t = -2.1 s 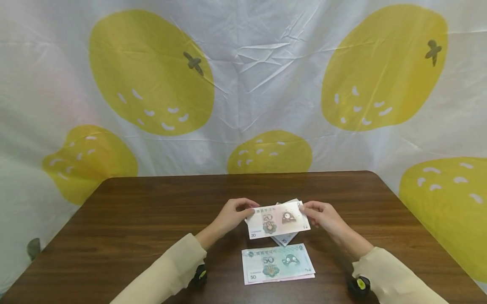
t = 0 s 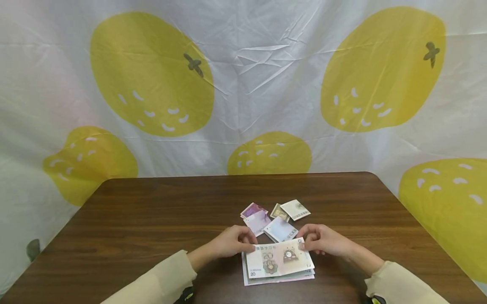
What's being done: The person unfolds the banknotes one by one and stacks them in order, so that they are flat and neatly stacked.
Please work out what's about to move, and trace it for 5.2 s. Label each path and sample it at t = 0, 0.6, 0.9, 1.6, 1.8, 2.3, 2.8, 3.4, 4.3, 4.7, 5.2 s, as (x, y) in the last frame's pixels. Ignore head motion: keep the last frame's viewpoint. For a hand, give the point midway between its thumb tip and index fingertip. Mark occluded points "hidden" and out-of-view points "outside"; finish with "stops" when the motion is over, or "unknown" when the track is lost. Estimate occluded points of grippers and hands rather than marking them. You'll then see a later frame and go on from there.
left hand: (257, 242) (256, 248) (255, 248) (255, 247) (254, 247) (254, 248) (256, 239) (260, 225) (265, 223) (268, 225) (267, 227)
right hand: (298, 238) (297, 244) (297, 245) (297, 244) (298, 245) (298, 246) (298, 241) (296, 221) (293, 223) stops

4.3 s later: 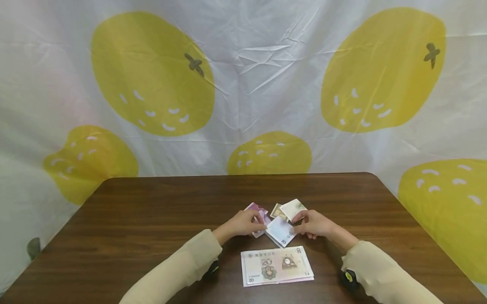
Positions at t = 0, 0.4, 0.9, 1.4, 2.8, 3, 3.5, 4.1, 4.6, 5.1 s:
blue 10 banknote: (280, 231) (280, 231) (281, 231) (281, 229) (276, 204) (276, 207) (281, 216) (279, 214) (279, 216) (281, 221)
left hand: (265, 222) (268, 224) (267, 226) (268, 221) (270, 213) (269, 212) (271, 213) (269, 212) (270, 205) (272, 208)
right hand: (292, 223) (291, 224) (290, 223) (291, 218) (289, 199) (289, 200) (288, 200) (289, 201) (289, 204) (289, 208)

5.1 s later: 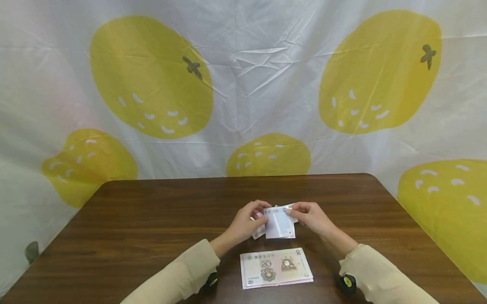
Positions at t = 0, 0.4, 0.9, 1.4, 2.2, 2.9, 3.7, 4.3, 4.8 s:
blue 10 banknote: (279, 222) (279, 225) (278, 228) (273, 229) (275, 233) (277, 240) (279, 250) (276, 262) (276, 265)
left hand: (271, 209) (270, 211) (267, 208) (262, 208) (256, 217) (255, 223) (255, 234) (254, 246) (253, 248)
right hand: (288, 209) (287, 211) (288, 210) (291, 210) (294, 213) (296, 218) (297, 227) (294, 238) (294, 240)

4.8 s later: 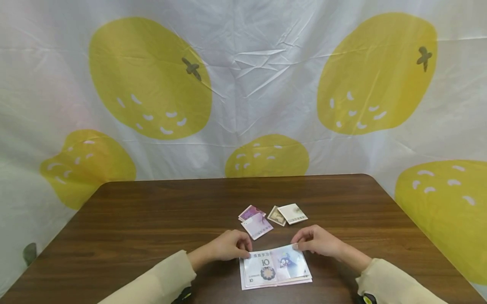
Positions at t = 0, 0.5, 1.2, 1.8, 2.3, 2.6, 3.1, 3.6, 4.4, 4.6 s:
left hand: (252, 249) (251, 249) (251, 241) (244, 217) (244, 215) (248, 215) (252, 213) (251, 215) (250, 220) (250, 221)
right hand: (293, 241) (294, 243) (293, 238) (297, 217) (299, 210) (293, 211) (284, 212) (273, 217) stops

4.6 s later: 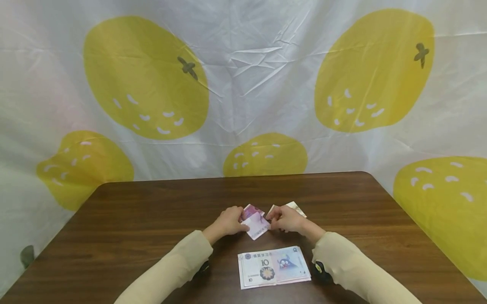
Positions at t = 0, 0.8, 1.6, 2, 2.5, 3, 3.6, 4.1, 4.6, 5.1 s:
light purple 5 banknote: (256, 225) (258, 227) (260, 218) (264, 214) (264, 209) (264, 212) (266, 223) (266, 218) (268, 221) (269, 222)
left hand: (249, 220) (252, 223) (251, 217) (255, 214) (258, 215) (258, 212) (260, 216) (260, 208) stops
right hand: (270, 219) (270, 222) (271, 210) (274, 204) (277, 206) (277, 208) (276, 210) (279, 211) stops

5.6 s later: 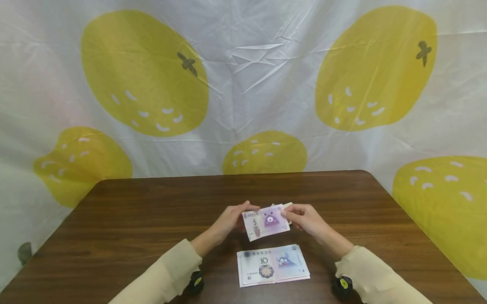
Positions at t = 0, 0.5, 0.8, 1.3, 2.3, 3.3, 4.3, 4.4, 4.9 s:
light purple 5 banknote: (266, 222) (264, 223) (266, 225) (269, 233) (274, 254) (274, 263) stops
left hand: (257, 203) (254, 208) (255, 211) (256, 217) (255, 240) (252, 249) (252, 246) (253, 243) (255, 227)
right hand: (282, 211) (286, 212) (287, 212) (289, 215) (294, 234) (293, 244) (293, 241) (294, 237) (302, 218)

